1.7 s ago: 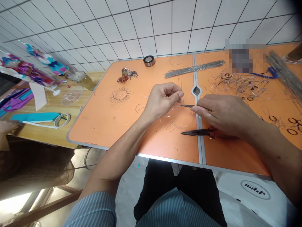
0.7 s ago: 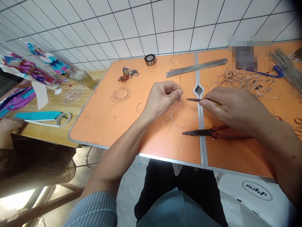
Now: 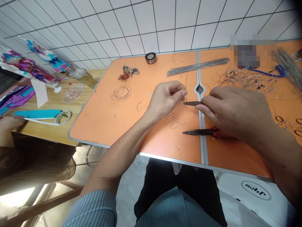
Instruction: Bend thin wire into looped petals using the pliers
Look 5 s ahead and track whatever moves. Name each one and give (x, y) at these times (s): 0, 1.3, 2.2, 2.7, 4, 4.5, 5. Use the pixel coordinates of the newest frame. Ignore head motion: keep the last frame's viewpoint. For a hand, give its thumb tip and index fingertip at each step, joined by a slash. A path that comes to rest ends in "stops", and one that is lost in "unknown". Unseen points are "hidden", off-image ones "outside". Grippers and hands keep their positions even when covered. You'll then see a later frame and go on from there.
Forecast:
yellow-handled pliers: (201, 104) (204, 101) (210, 94) (206, 98) (206, 98) (198, 91) (205, 87)
thin wire with looped petals: (176, 112) (175, 110) (180, 108) (181, 107) (178, 103) (179, 106) (185, 106)
left hand: (196, 88)/(184, 97) (196, 80)/(181, 88) (191, 83)/(181, 90) (196, 84)/(186, 90) (184, 81)/(179, 85) (195, 82)/(183, 90) (197, 93)/(188, 94)
right hand: (200, 104)/(210, 109) (203, 100)/(207, 106) (201, 100)/(194, 99) (194, 102)/(194, 105) (202, 99)/(199, 100) (184, 97)/(188, 99) (189, 91)/(193, 94)

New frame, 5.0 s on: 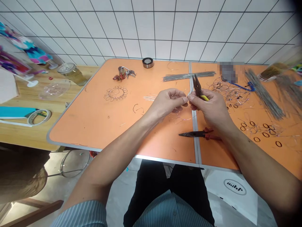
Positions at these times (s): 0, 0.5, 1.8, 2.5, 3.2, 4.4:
yellow-handled pliers: (201, 94) (202, 95) (204, 91) (207, 91) (198, 97) (203, 93)
thin wire with looped petals: (182, 109) (182, 111) (184, 111) (185, 112) (184, 116) (187, 116)
left hand: (194, 99)/(185, 99) (189, 100)/(186, 106) (188, 101)/(185, 105) (187, 101)/(185, 106) (191, 107)/(185, 112) (195, 101)/(190, 105)
right hand: (186, 97)/(189, 99) (189, 98)/(192, 98) (193, 90)/(194, 97) (192, 96)/(193, 91) (187, 100)/(189, 104) (188, 94)/(193, 101)

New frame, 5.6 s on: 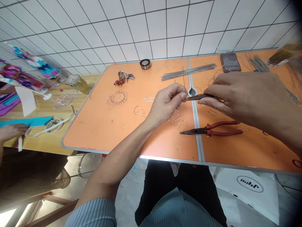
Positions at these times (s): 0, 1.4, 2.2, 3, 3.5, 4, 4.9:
yellow-handled pliers: (205, 97) (208, 96) (207, 96) (207, 92) (203, 104) (202, 112) (202, 112)
left hand: (194, 91)/(184, 98) (197, 91)/(184, 98) (197, 91)/(184, 98) (193, 87)/(181, 94) (183, 95)/(175, 90) (187, 104)/(183, 102) (188, 101)/(187, 105)
right hand: (201, 97)/(206, 102) (202, 95)/(210, 100) (200, 96)/(215, 99) (194, 93)/(191, 98) (199, 103)/(201, 107) unknown

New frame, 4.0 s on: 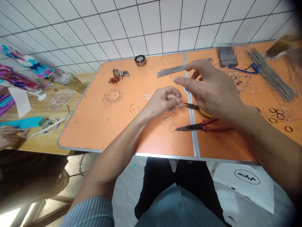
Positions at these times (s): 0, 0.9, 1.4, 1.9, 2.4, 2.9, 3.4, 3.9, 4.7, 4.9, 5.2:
left hand: (182, 101)/(179, 98) (183, 97)/(182, 101) (185, 93)/(183, 99) (186, 96)/(183, 101) (185, 100)/(183, 100) (183, 106)/(183, 100) (181, 105)/(183, 100) stops

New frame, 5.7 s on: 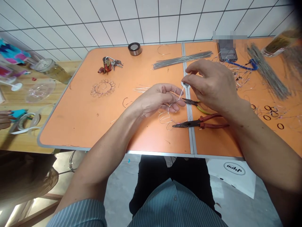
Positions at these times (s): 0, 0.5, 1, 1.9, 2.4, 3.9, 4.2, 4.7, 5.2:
left hand: (180, 102)/(182, 95) (181, 99)/(179, 98) (180, 98)/(178, 99) (178, 98)/(177, 97) (179, 95)/(176, 94) (176, 95)/(176, 90) (174, 99)/(176, 91) (175, 97)/(175, 90) (178, 95)/(176, 91)
right hand: (191, 77)/(177, 77) (190, 79)/(178, 84) (186, 82)/(179, 86) (184, 82)/(182, 88) (175, 91)/(178, 92) (177, 89)/(181, 88) (179, 89)/(180, 89) (178, 90)/(181, 90) (177, 91)/(180, 90)

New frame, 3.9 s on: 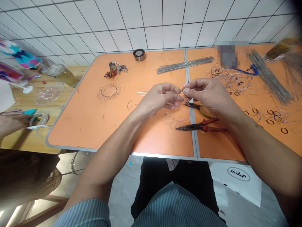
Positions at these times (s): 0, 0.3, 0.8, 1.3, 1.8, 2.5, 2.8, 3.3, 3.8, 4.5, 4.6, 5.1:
left hand: (180, 99)/(179, 94) (178, 103)/(179, 95) (179, 101)/(178, 95) (181, 99)/(179, 96) (178, 100)/(179, 94) (176, 96)/(177, 88) (177, 97)/(178, 87) (178, 97)/(178, 88) (178, 105)/(182, 97) (185, 98)/(181, 94) (189, 96)/(180, 93) (191, 89)/(180, 93)

